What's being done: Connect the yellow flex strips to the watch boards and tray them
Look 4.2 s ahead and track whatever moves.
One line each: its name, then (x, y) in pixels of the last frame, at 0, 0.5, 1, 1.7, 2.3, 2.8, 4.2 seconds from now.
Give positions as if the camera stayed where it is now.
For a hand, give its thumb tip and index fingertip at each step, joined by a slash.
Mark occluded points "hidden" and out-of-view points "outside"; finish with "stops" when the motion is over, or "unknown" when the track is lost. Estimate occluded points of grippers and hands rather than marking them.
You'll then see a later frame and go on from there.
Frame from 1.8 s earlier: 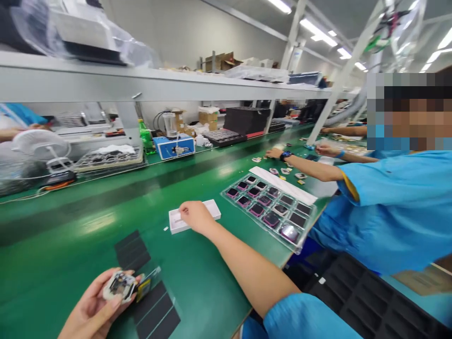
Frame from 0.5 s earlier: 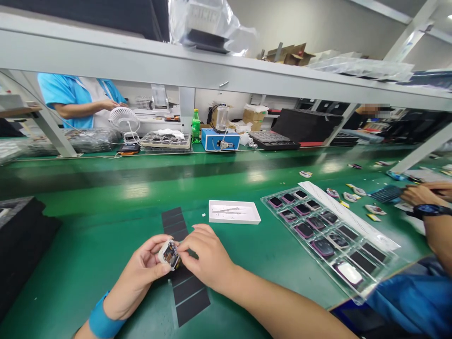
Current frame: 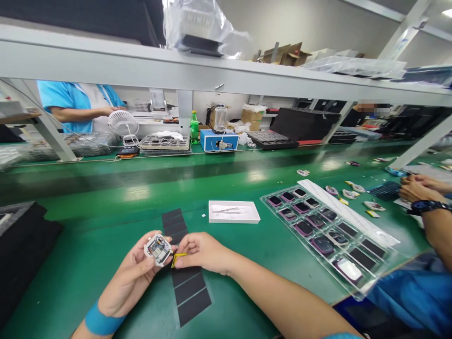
white watch case with yellow-edged battery: (159, 250) (175, 258) (178, 267) (159, 252) (159, 253) (163, 256) (166, 263)
sheet of black adhesive pads: (184, 271) (184, 271) (184, 271) (184, 271) (180, 270) (185, 271) (173, 281)
left hand: (157, 252)/(160, 232) (175, 258)/(181, 240) (185, 260)/(192, 250) (164, 242)/(167, 238) (165, 244)/(169, 239) (168, 243)/(173, 240) (173, 247)/(180, 240)
right hand: (176, 269)/(179, 250) (185, 254)/(183, 245) (182, 249)/(171, 247) (180, 259)/(178, 259) (179, 258)/(179, 261) (179, 251)/(180, 255) (171, 259)/(179, 253)

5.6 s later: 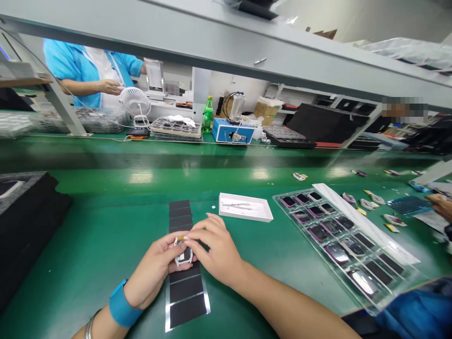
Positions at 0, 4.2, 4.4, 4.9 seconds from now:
white watch case with yellow-edged battery: (299, 176) (198, 231) (195, 238) (188, 237)
left hand: (190, 242)/(194, 230) (183, 234)/(184, 209) (186, 238)/(187, 214) (185, 240)/(188, 218)
right hand: (189, 239)/(184, 240) (189, 243)/(188, 217) (187, 254)/(190, 224) (183, 258)/(188, 228)

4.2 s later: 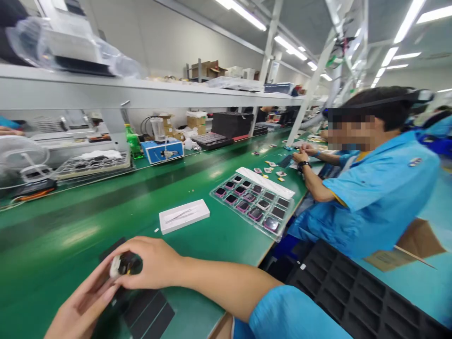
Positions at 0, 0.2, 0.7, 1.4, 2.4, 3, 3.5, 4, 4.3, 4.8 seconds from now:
white watch case with yellow-edged battery: (117, 266) (119, 274) (114, 278) (108, 283) (110, 282) (108, 279) (111, 283) (114, 282) (97, 286) (90, 294)
left hand: (111, 279)/(113, 252) (113, 280)/(117, 255) (112, 284)/(118, 258) (105, 288)/(111, 263) (110, 287)/(115, 262) (95, 281)/(107, 256) (103, 290)/(112, 265) (109, 284)/(117, 261) (83, 290)/(98, 262) (79, 295)/(99, 268)
right hand: (117, 284)/(109, 258) (116, 297)/(112, 265) (112, 304)/(110, 270) (116, 287)/(112, 284) (117, 288)/(117, 283) (166, 216)/(162, 218) (128, 274)/(124, 279) (127, 274)/(126, 285) (113, 309)/(118, 281) (123, 294)/(115, 277)

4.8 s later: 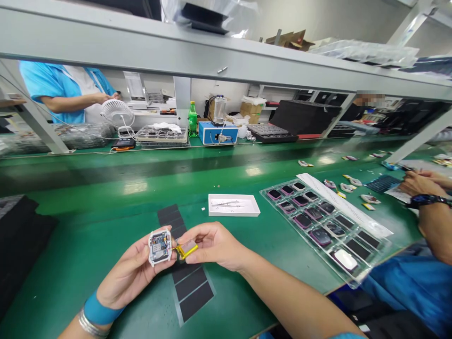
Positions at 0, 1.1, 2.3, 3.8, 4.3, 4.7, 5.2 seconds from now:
white watch case with yellow-edged battery: (160, 247) (171, 262) (176, 257) (157, 241) (157, 242) (166, 248) (168, 253)
left hand: (151, 242)/(164, 225) (162, 260)/(180, 242) (185, 248)/(187, 238) (162, 234)/(165, 231) (162, 233)/(167, 231) (174, 241)/(178, 232) (177, 242)/(181, 241)
right hand: (189, 264)/(180, 243) (185, 254)/(180, 247) (178, 244)/(175, 240) (172, 260)/(172, 260) (175, 257)/(173, 258) (176, 249)/(182, 251) (175, 252)/(179, 250)

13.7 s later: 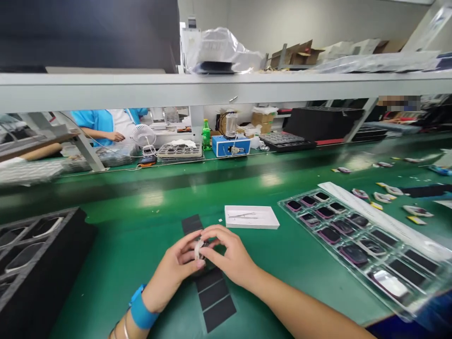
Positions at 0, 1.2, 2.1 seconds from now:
left hand: (204, 259)/(203, 231) (203, 257)/(196, 236) (196, 253)/(195, 234)
right hand: (204, 249)/(201, 240) (202, 257)/(203, 255) (211, 238)/(209, 242)

